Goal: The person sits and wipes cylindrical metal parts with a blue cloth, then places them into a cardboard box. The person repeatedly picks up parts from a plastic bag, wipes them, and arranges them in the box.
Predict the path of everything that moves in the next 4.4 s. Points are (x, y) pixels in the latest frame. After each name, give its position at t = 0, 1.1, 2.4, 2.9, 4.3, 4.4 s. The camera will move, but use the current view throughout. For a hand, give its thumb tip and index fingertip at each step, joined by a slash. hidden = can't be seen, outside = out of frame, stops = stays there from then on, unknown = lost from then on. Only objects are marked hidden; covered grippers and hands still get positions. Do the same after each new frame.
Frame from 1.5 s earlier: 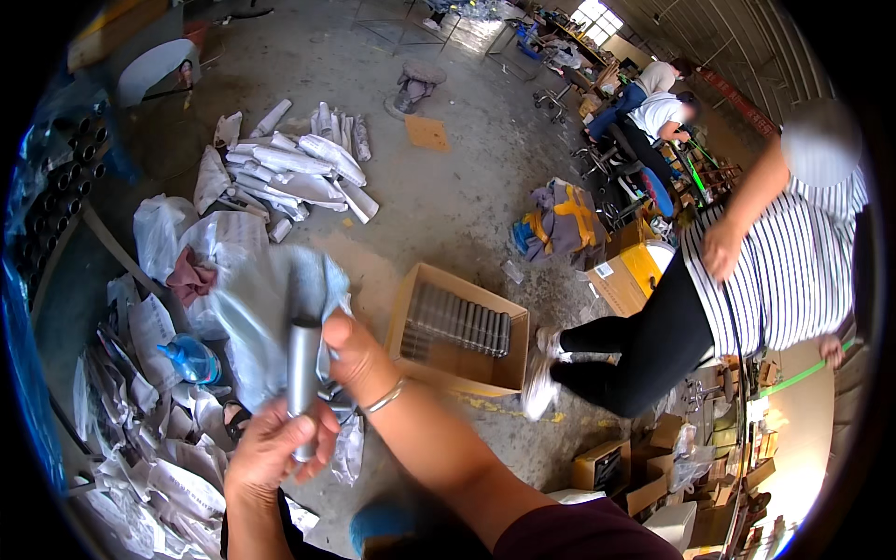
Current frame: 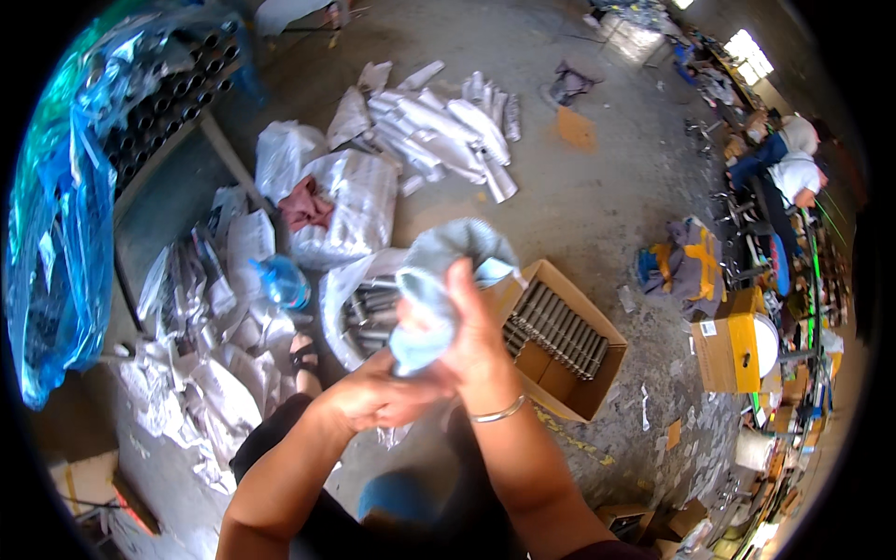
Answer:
silver metal cylinder: hidden (419, 335) (340, 313) hidden (312, 327) (311, 328)
light blue cloth: (441, 280) (460, 270) (356, 344) (351, 339) (346, 326) (349, 326)
left hand: (432, 391)/(444, 378) (391, 351)/(421, 376) (289, 283)/(327, 254) (323, 287)/(311, 266) (281, 272)/(286, 276) (285, 273)/(291, 273)
right hand: (460, 268)/(422, 263) (489, 224)/(449, 230) (339, 365)/(341, 310) (320, 376)/(328, 325) (328, 351)/(332, 334) (330, 355)/(331, 332)

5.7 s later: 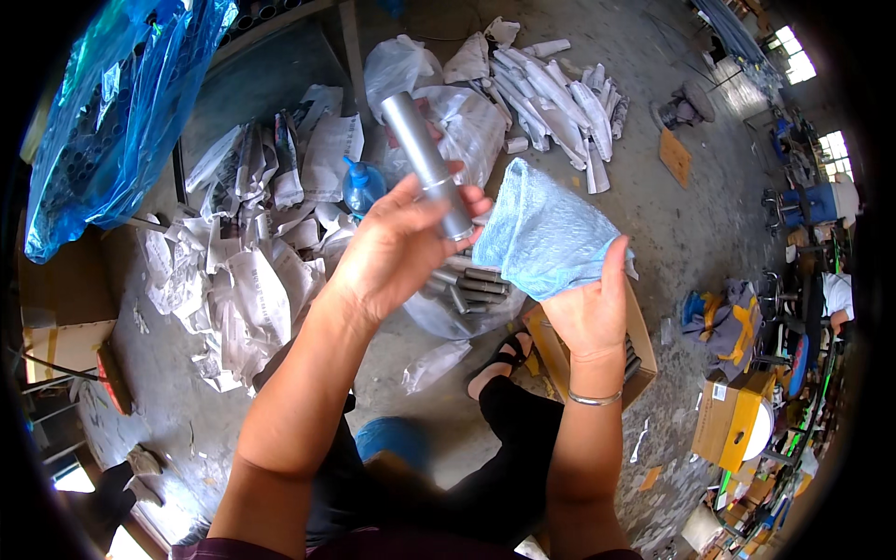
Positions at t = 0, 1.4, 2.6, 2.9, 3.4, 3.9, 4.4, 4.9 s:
silver metal cylinder: (427, 165) (540, 270) (557, 223) (557, 224) (554, 216) (543, 235) (551, 225) (557, 244)
light blue cloth: (546, 232) (596, 236) (608, 227) (594, 216) (588, 223) (554, 215) (573, 245) (591, 246)
left hand: (447, 197)/(462, 166) (514, 300)/(509, 285) (505, 272)/(501, 249) (504, 267)/(497, 237) (507, 264)/(498, 241) (497, 293)/(498, 264) (477, 251)/(496, 271) (500, 272)/(477, 229)
right hand: (632, 233)/(557, 202) (642, 224)/(591, 206) (669, 270)/(618, 192) (696, 266)/(620, 189) (682, 257)/(609, 198) (612, 229)/(589, 213) (598, 221)/(578, 190) (621, 222)/(589, 209)

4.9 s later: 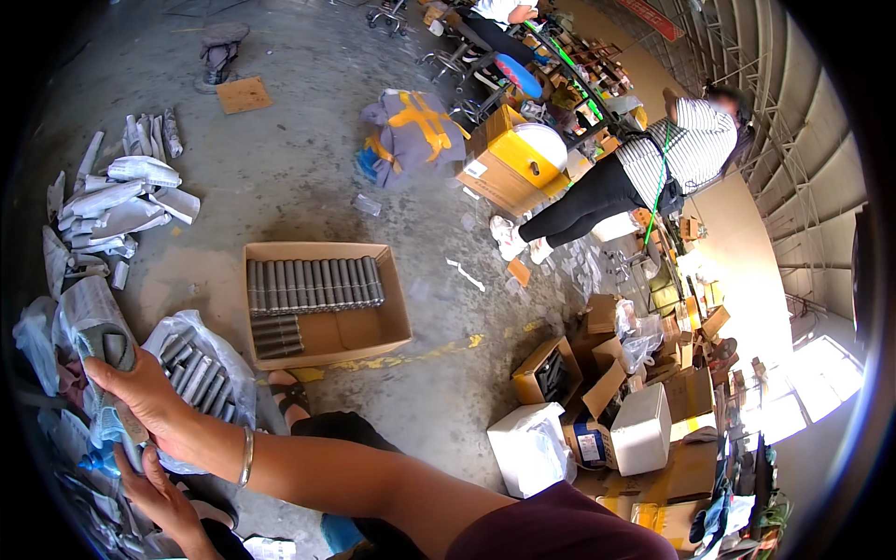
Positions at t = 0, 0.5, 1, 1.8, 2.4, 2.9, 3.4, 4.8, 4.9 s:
silver metal cylinder: (123, 392) (99, 402) (83, 413) (116, 471) (114, 472) (119, 473) (117, 469) (118, 479) (121, 475)
light blue cloth: (112, 385) (103, 425) (97, 428) (128, 461) (116, 455) (118, 453) (119, 455) stops
left hand: (141, 448)/(116, 434) (106, 471)/(118, 445) (84, 469)/(82, 439) (70, 461)/(71, 425) (68, 460)/(60, 432) (68, 467)/(65, 434) (70, 462)/(68, 435) (72, 467)/(71, 442) (74, 468)/(71, 443)
right hand: (87, 360)/(93, 356) (80, 425)/(69, 380) (104, 463)/(93, 412) (161, 486)/(135, 450) (139, 463)/(126, 440) (145, 472)/(125, 443) (141, 476)/(126, 447) (146, 484)/(129, 456) (147, 482)/(129, 454)

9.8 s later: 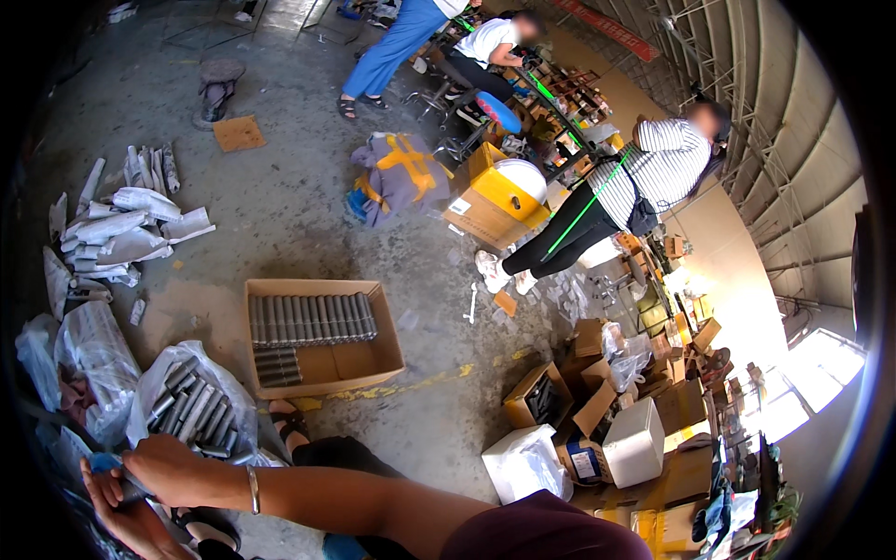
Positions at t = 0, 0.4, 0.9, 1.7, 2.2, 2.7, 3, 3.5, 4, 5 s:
silver metal cylinder: (132, 487) (133, 487) (131, 488) (138, 499) (140, 504) (130, 502) (131, 499) (133, 496) stops
light blue cloth: (132, 473) (133, 473) (131, 474) (144, 491) (145, 496) (132, 488) (134, 485) stops
left hand: (88, 476)/(82, 452) (87, 473)/(81, 451) (85, 474)/(78, 450) (94, 509)/(75, 461) (85, 496)/(77, 468) unknown
right hand: (162, 487)/(148, 472) (163, 487)/(149, 471) (160, 486)/(147, 472) (168, 515)/(147, 488) (161, 519)/(139, 489) (152, 495)/(137, 472) (157, 497)/(141, 473) (161, 495)/(145, 470) stops

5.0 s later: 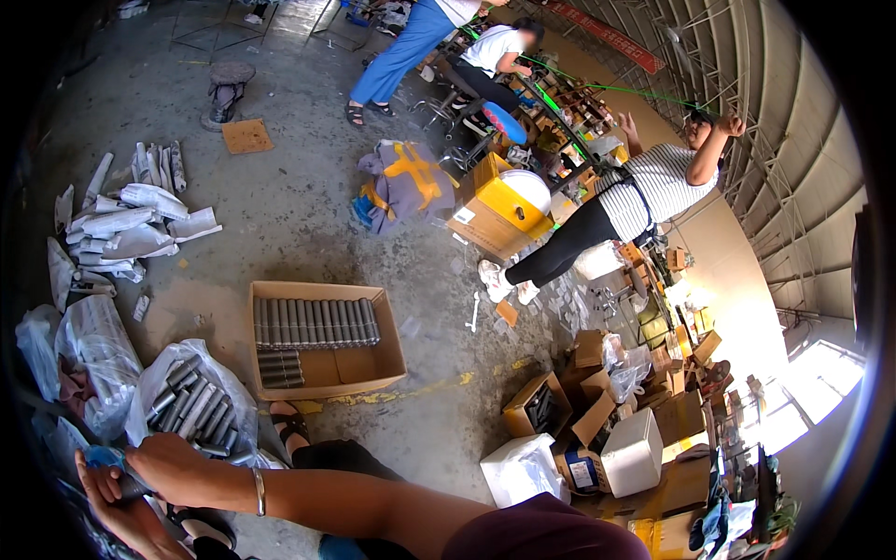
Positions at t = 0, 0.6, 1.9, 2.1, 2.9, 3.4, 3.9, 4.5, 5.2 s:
silver metal cylinder: (132, 484) (132, 485) (132, 490) (132, 490) (136, 495) (101, 470) (105, 464) (173, 472) (180, 473)
light blue cloth: (134, 472) (136, 474) (135, 479) (135, 479) (141, 488) (128, 459) (114, 404) (144, 425) (156, 436)
left hand: (81, 469)/(78, 446) (82, 471)/(78, 449) (84, 476)/(79, 452) (84, 477)/(78, 454) (86, 480)/(78, 450) (112, 455)/(112, 437) (121, 464)/(126, 470) (201, 501)/(208, 484) (216, 498)/(221, 487)
right hand: (164, 485)/(147, 462) (165, 488)/(148, 465) (166, 491)/(149, 468) (166, 490)/(150, 468) (161, 509)/(148, 485) (140, 485)/(126, 451) (119, 407)/(107, 382) (125, 420)/(116, 407) (134, 434)/(118, 410)

